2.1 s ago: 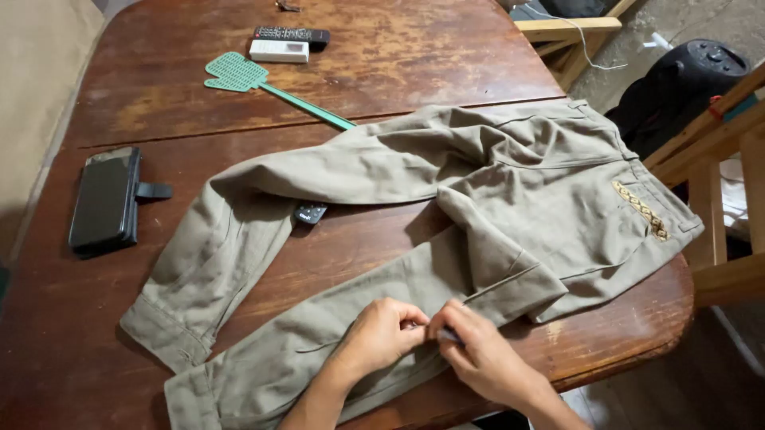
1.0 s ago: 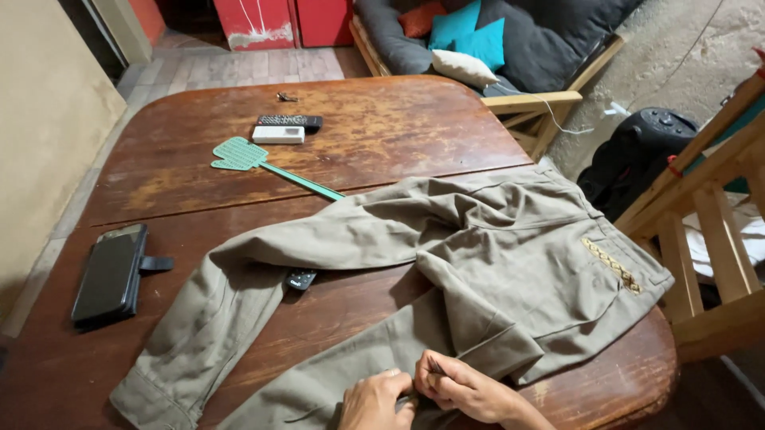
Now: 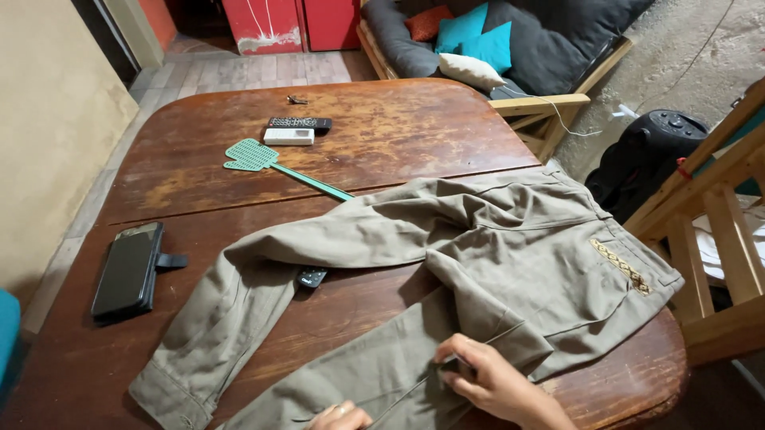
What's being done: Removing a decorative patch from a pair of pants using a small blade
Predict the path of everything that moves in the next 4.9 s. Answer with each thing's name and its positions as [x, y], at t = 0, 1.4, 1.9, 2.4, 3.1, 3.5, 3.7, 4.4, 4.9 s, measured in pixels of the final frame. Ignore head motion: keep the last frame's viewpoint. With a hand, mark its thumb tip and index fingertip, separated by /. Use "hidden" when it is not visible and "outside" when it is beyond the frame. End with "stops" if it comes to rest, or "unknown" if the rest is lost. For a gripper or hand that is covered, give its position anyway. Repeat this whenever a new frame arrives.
khaki pants: [447, 271] [475, 259] [475, 259] [475, 259] [475, 259] [472, 255] [471, 256] [466, 257] [461, 257]
small blue-handled thread snips: [452, 364] outside [483, 357] [613, 381] [582, 364] outside outside [439, 371] [433, 404]
right hand: [448, 375]/[438, 367] outside/[737, 429] [467, 367]/[481, 354] [566, 385]/[573, 384] [548, 366]/[544, 362] outside outside [435, 379]/[455, 390] [423, 408]/[445, 419]

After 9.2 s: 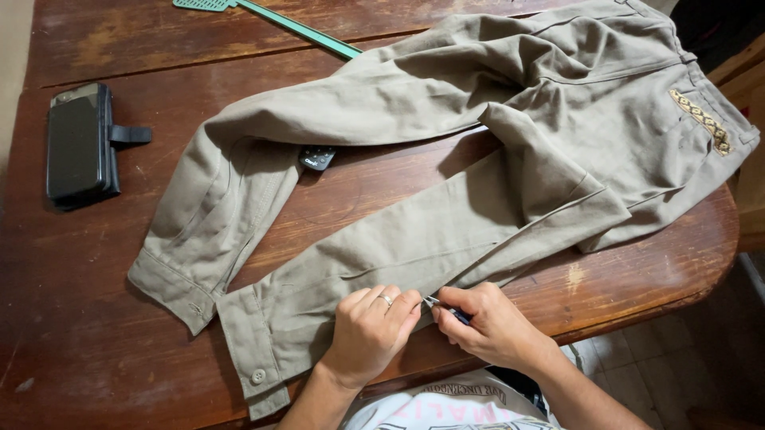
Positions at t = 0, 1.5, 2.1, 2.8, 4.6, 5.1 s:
khaki pants: [501, 129] [501, 129] [500, 128] [501, 128] [516, 129] [523, 129]
small blue-handled thread snips: [447, 308] [445, 309] [445, 309] [444, 307] [516, 266] [510, 267]
left hand: [415, 298]/[413, 301] [415, 296]/[412, 302] [416, 296]/[413, 300] [417, 295]/[413, 300] [426, 291]/[419, 284] [487, 323]/[480, 329]
right hand: [435, 311]/[458, 327] [434, 311]/[458, 325] [435, 311]/[462, 323] [434, 310]/[459, 323] [499, 265]/[493, 271] [501, 271]/[493, 247]

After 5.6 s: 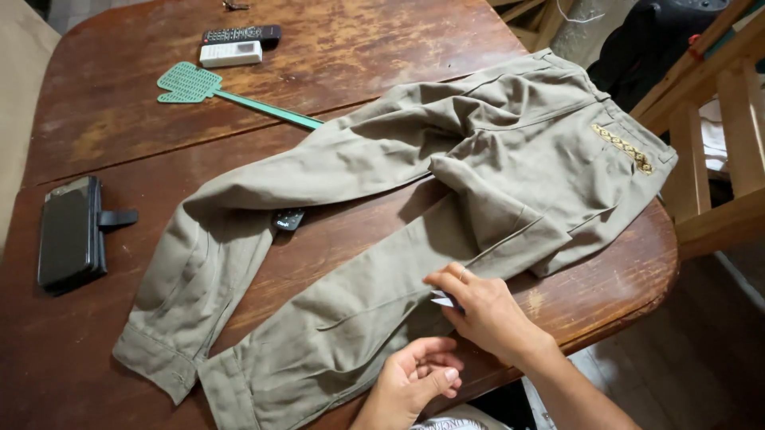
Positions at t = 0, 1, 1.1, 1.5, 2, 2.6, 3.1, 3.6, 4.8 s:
khaki pants: [451, 180] [449, 174] [449, 173] [448, 173] [447, 174] [444, 174] [436, 176] [420, 185] [426, 183]
small blue-handled thread snips: [448, 302] [455, 321] [454, 322] [455, 320] [456, 320] [468, 318] [458, 349] [419, 346] hidden
left hand: [454, 371]/[456, 345] [422, 311]/[445, 316] [422, 311]/[445, 316] [422, 312]/[444, 318] [422, 312]/[444, 317] [420, 312]/[446, 314] [404, 306]/[449, 313] [394, 347]/[374, 321] [365, 351]/[355, 344]
right hand: [449, 308]/[429, 281] [458, 332]/[469, 337] [458, 333]/[468, 338] [460, 333]/[473, 339] [457, 331]/[473, 338] [449, 321]/[443, 299] [438, 349]/[441, 354] [407, 353]/[413, 348] [614, 295]/[616, 267]

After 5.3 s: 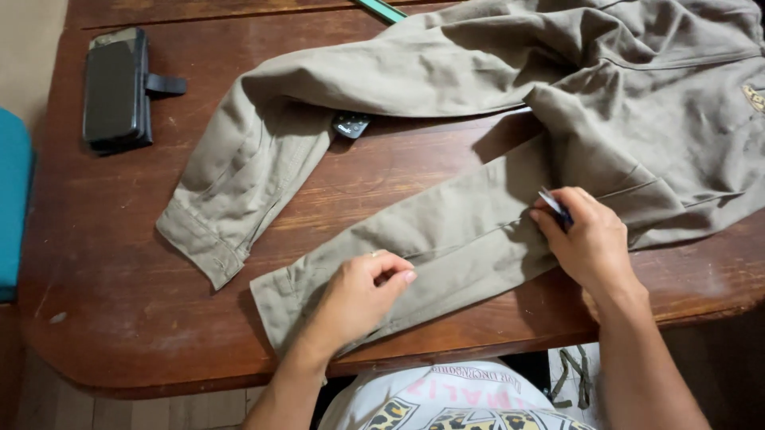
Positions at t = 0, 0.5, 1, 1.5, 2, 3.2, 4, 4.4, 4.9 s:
small blue-handled thread snips: [555, 208] [456, 282] [430, 288] [432, 287] [432, 290] [509, 289] [478, 269] [477, 269] [481, 255]
left hand: [409, 276]/[413, 281] [405, 277]/[413, 281] [404, 284]/[417, 277] [406, 287]/[416, 279] [406, 290]/[417, 283] [417, 294]/[420, 284] [450, 259]/[455, 261] stops
right hand: [538, 216]/[548, 206] [459, 292]/[454, 294] [419, 291]/[435, 302] [419, 289]/[433, 298] [419, 293]/[435, 304] [504, 266]/[496, 291] [467, 270]/[486, 290] [465, 271]/[485, 290] [473, 259]/[488, 279]

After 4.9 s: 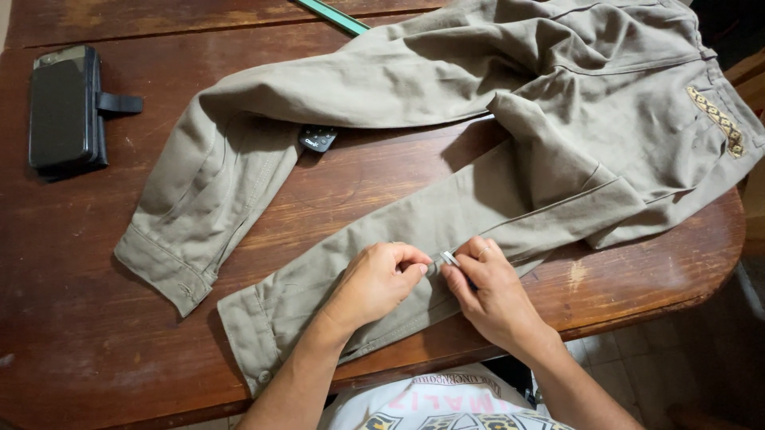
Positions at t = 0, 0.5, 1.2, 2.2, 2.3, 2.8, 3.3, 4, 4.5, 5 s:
khaki pants: [509, 118] [507, 120] [500, 126] [496, 128] stops
small blue-handled thread snips: [453, 262] [473, 265] [446, 316] [437, 269] [444, 265] [499, 238] [498, 235] hidden hidden hidden
left hand: [422, 269]/[430, 271] [419, 273]/[428, 274] [413, 303]/[409, 290] [417, 287]/[401, 290] [415, 289]/[402, 290] [409, 294]/[400, 289] [368, 335]/[355, 327] [362, 326]/[348, 326] [367, 332]/[359, 323] [371, 330]/[358, 323]
right hand: [445, 267]/[461, 285] [443, 268]/[442, 248] [442, 322]/[425, 316] [421, 269]/[418, 280] [424, 267]/[420, 279] [472, 240]/[480, 242] [472, 234]/[465, 236] [570, 259]/[567, 258] unknown

